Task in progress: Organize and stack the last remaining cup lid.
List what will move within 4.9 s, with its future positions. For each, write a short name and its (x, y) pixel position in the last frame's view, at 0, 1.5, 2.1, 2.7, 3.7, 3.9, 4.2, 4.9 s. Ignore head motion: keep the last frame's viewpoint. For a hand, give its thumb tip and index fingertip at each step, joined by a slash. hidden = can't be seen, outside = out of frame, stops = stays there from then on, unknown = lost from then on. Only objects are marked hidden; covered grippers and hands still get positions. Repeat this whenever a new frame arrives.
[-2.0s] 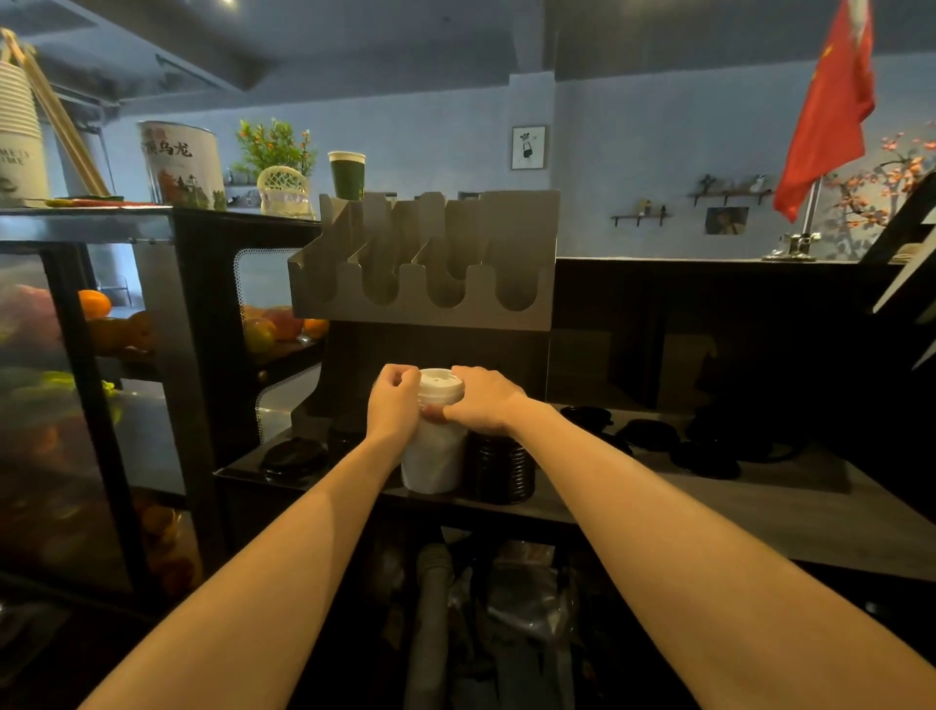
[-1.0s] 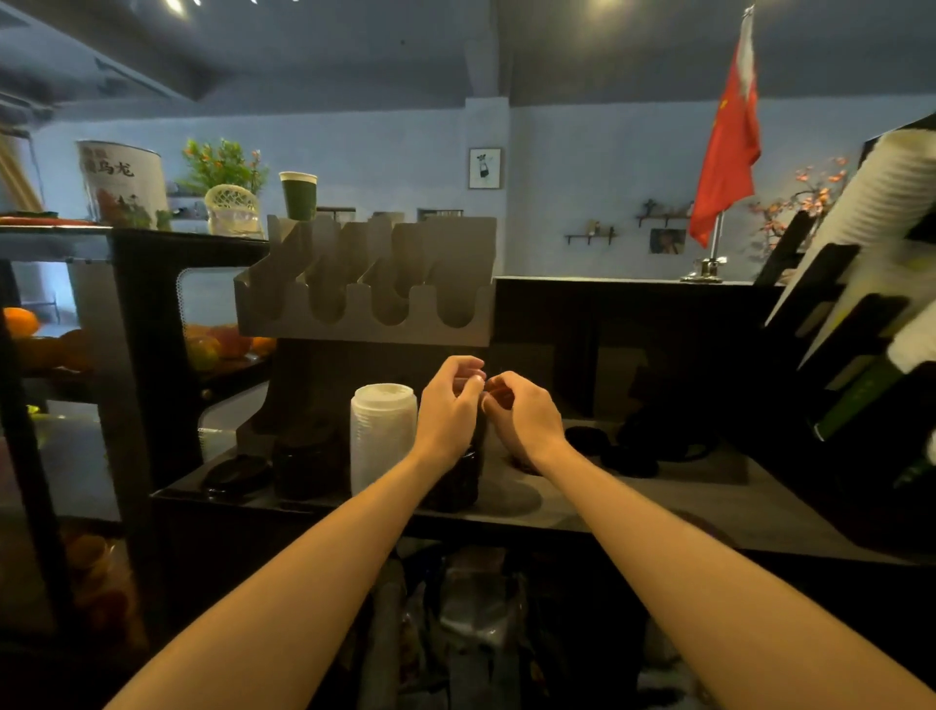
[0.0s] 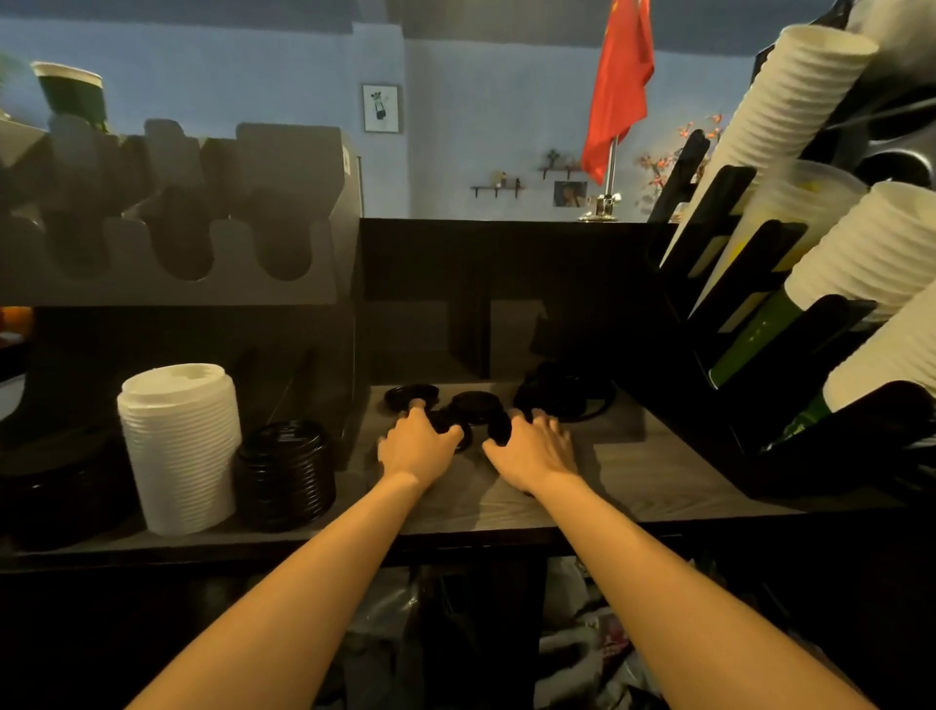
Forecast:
small stack of black cup lids: (445, 432) (435, 416) (444, 421) (465, 427) (469, 430) (469, 429) (468, 431) (427, 411)
black cup lid: (478, 410) (499, 413) (477, 422) hidden hidden hidden hidden hidden
left hand: (455, 423)/(420, 399) (436, 415)/(426, 400) (447, 406)/(444, 400) (462, 405)/(468, 409) (452, 395)/(467, 409) (458, 399)/(466, 417) (464, 411)/(465, 411) (426, 393)/(408, 384)
right hand: (487, 435)/(516, 408) (480, 435)/(530, 375) (468, 437)/(497, 370) (472, 423)/(489, 375) (488, 424)/(486, 394) (487, 424)/(486, 393) (484, 422)/(488, 392) (468, 425)/(476, 392)

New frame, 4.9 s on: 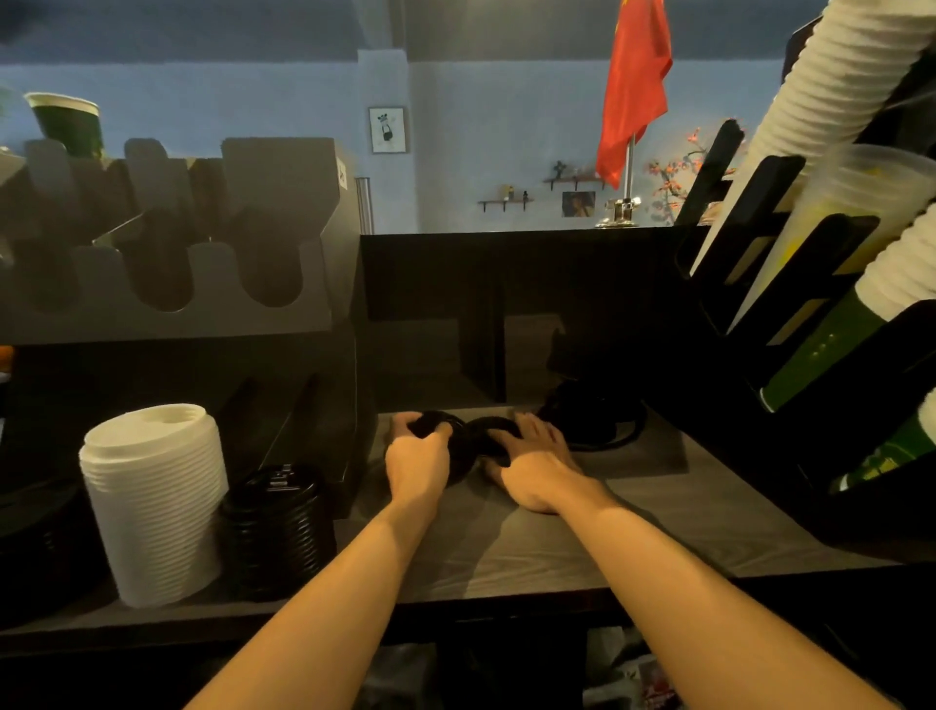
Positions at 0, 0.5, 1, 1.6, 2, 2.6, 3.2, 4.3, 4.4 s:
small stack of black cup lids: (440, 444) (440, 445) (436, 441) (501, 407) (516, 395) (517, 406) (472, 412) (489, 396) (506, 396)
black cup lid: (493, 439) (504, 431) (512, 437) hidden hidden hidden hidden hidden hidden
left hand: (438, 423)/(418, 413) (441, 428)/(415, 415) (431, 420)/(409, 413) (496, 393)/(473, 377) (517, 379)/(498, 371) (515, 381)/(497, 373) (471, 390)/(449, 380) (483, 378)/(464, 365) (501, 378)/(481, 366)
right hand: (486, 458)/(494, 419) (487, 445)/(518, 393) (492, 443)/(532, 408) (550, 416)/(552, 395) (591, 383)/(605, 355) (567, 391)/(578, 386) (524, 419)/(541, 395) (578, 408)/(603, 380) (580, 410)/(595, 399)

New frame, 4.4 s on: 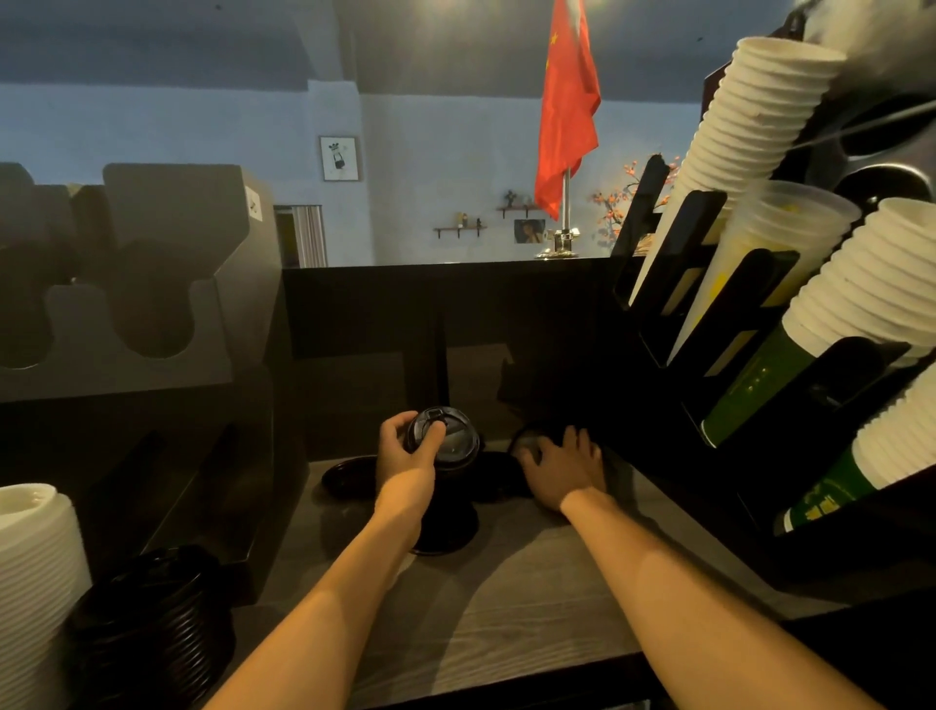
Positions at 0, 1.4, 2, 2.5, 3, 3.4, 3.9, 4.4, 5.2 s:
small stack of black cup lids: (443, 441) (388, 476) (407, 474) (398, 472) (393, 469) (393, 465) (377, 466) (261, 486) (188, 560)
black cup lid: (532, 449) (448, 466) (486, 479) (478, 456) (482, 463) (479, 492) (487, 500) (494, 509) (494, 509)
left hand: (436, 421)/(415, 409) (375, 454)/(355, 446) (396, 454)/(378, 443) (384, 453)/(366, 446) (379, 452)/(359, 444) (384, 453)/(363, 434) (356, 453)/(344, 425) (216, 486)/(188, 442) (126, 620)/(114, 567)
right hand: (524, 448)/(541, 435) (447, 469)/(455, 437) (469, 493)/(492, 453) (450, 484)/(497, 415) (452, 480)/(504, 431) (446, 491)/(490, 439) (389, 460)/(391, 432) (274, 470)/(276, 457) (185, 521)/(210, 565)

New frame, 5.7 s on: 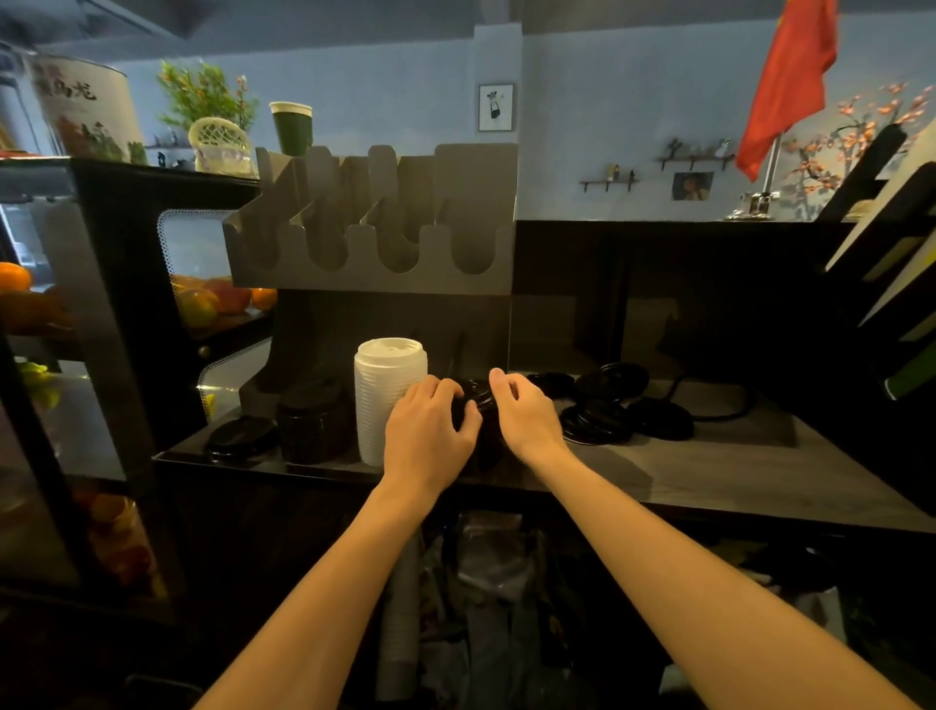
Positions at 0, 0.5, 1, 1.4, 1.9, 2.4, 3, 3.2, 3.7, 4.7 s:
small stack of black cup lids: (477, 403) (458, 396) stops
black cup lid: (661, 419) (661, 419) (661, 419) (661, 419) (661, 419) (661, 419) hidden hidden hidden (630, 411)
stack of wide black cup lids: (595, 423) (606, 409) (614, 398) (611, 400) (636, 379) (605, 396) (613, 403) (617, 404) (620, 400) (591, 398)
left hand: (471, 400)/(460, 393) (557, 393)/(558, 370) (586, 416)/(564, 387) (574, 426)/(558, 384) (568, 378)/(562, 363) (558, 365)/(555, 375) (575, 377)/(592, 383) (586, 374)/(607, 385) (605, 384)/(607, 382) (577, 388)/(562, 380)
right hand: (497, 366)/(488, 390) (561, 384)/(559, 385) (600, 419)/(614, 378) (590, 417)/(609, 386) (608, 398)/(653, 363) (594, 427)/(611, 364) (622, 401)/(613, 372) (620, 394)/(609, 371) (622, 386)/(625, 377) (610, 418)/(648, 389)

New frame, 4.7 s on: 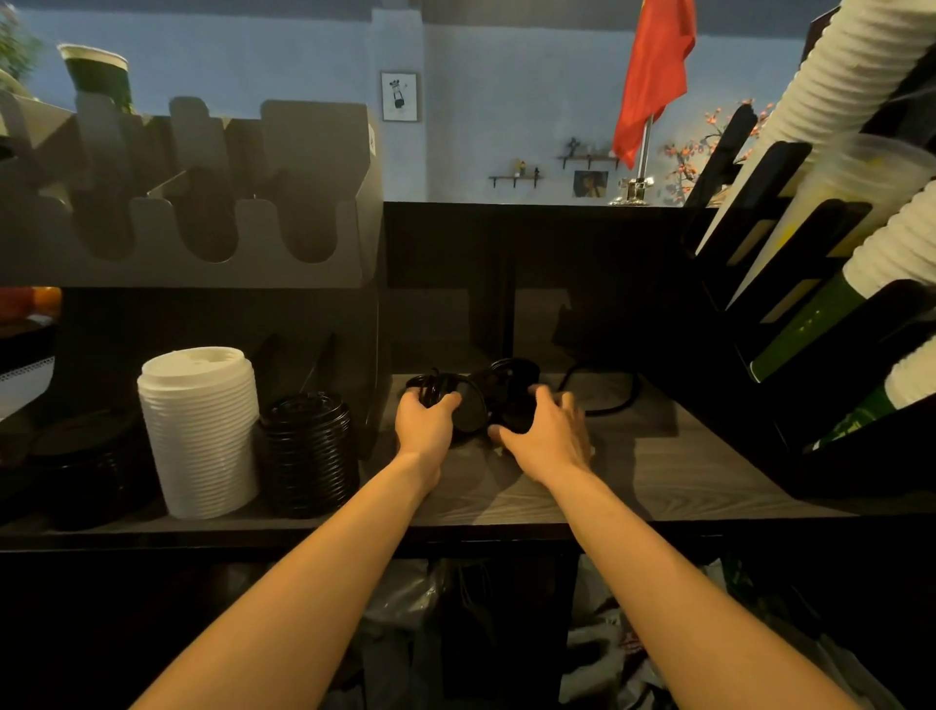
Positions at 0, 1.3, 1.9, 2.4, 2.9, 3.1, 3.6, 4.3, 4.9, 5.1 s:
black cup lid: (515, 411) (501, 398) (498, 403) hidden hidden hidden hidden hidden hidden hidden
stack of wide black cup lids: (458, 405) (478, 393) (481, 399) (478, 398) (456, 387) (459, 389) (458, 391) (461, 390) stops
black cup lid: hidden hidden hidden hidden (498, 390) (503, 390) (514, 376) (488, 363) stops
left hand: (456, 391)/(441, 383) (498, 388)/(484, 383) (486, 403)/(494, 404) (469, 380)/(460, 372) (440, 366)/(429, 366) (444, 367)/(441, 373) (446, 370)/(440, 376) (448, 364)/(439, 363) (463, 369)/(457, 370) (458, 370)/(459, 370)
right hand: (493, 423)/(533, 386) (465, 412)/(514, 358) (467, 423)/(502, 360) (528, 373)/(526, 363) (477, 409)/(481, 372) (488, 403)/(497, 374) (499, 386)/(527, 352) (485, 385)/(507, 332) (499, 373)/(512, 342) (510, 374)/(508, 339)

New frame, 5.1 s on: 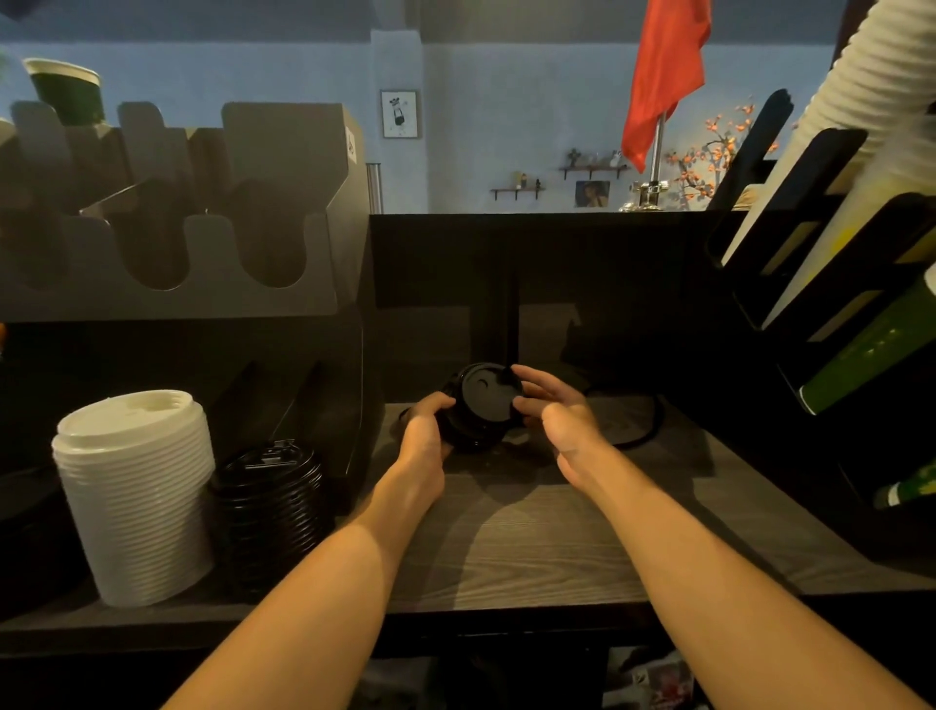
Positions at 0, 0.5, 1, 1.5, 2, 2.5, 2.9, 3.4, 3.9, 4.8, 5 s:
stack of wide black cup lids: (467, 420) (483, 423) (489, 417) (464, 421) (465, 419) (460, 422) (455, 419) (458, 411) (466, 406) (250, 415) (49, 451)
glossy black cup lid: hidden hidden hidden (517, 400) (523, 398) (521, 393) (494, 431) (512, 466) (506, 476) stops
left hand: (456, 402)/(457, 401) (459, 386)/(474, 395) (486, 411)/(464, 391) (457, 403)/(427, 400) (456, 403)/(425, 396) (449, 404)/(423, 397) (448, 405)/(423, 395) (445, 395)/(425, 382) (456, 394)/(439, 383) (211, 405)/(207, 374) outside/(12, 406)
right hand: (515, 406)/(512, 366) (508, 406)/(493, 379) (511, 400)/(515, 373) (499, 428)/(513, 403) (533, 381)/(540, 379) (559, 372)/(540, 366) (504, 395)/(501, 397) (505, 418)/(499, 432) (483, 398)/(491, 374) (276, 394)/(300, 355) (5, 511)/(96, 382)

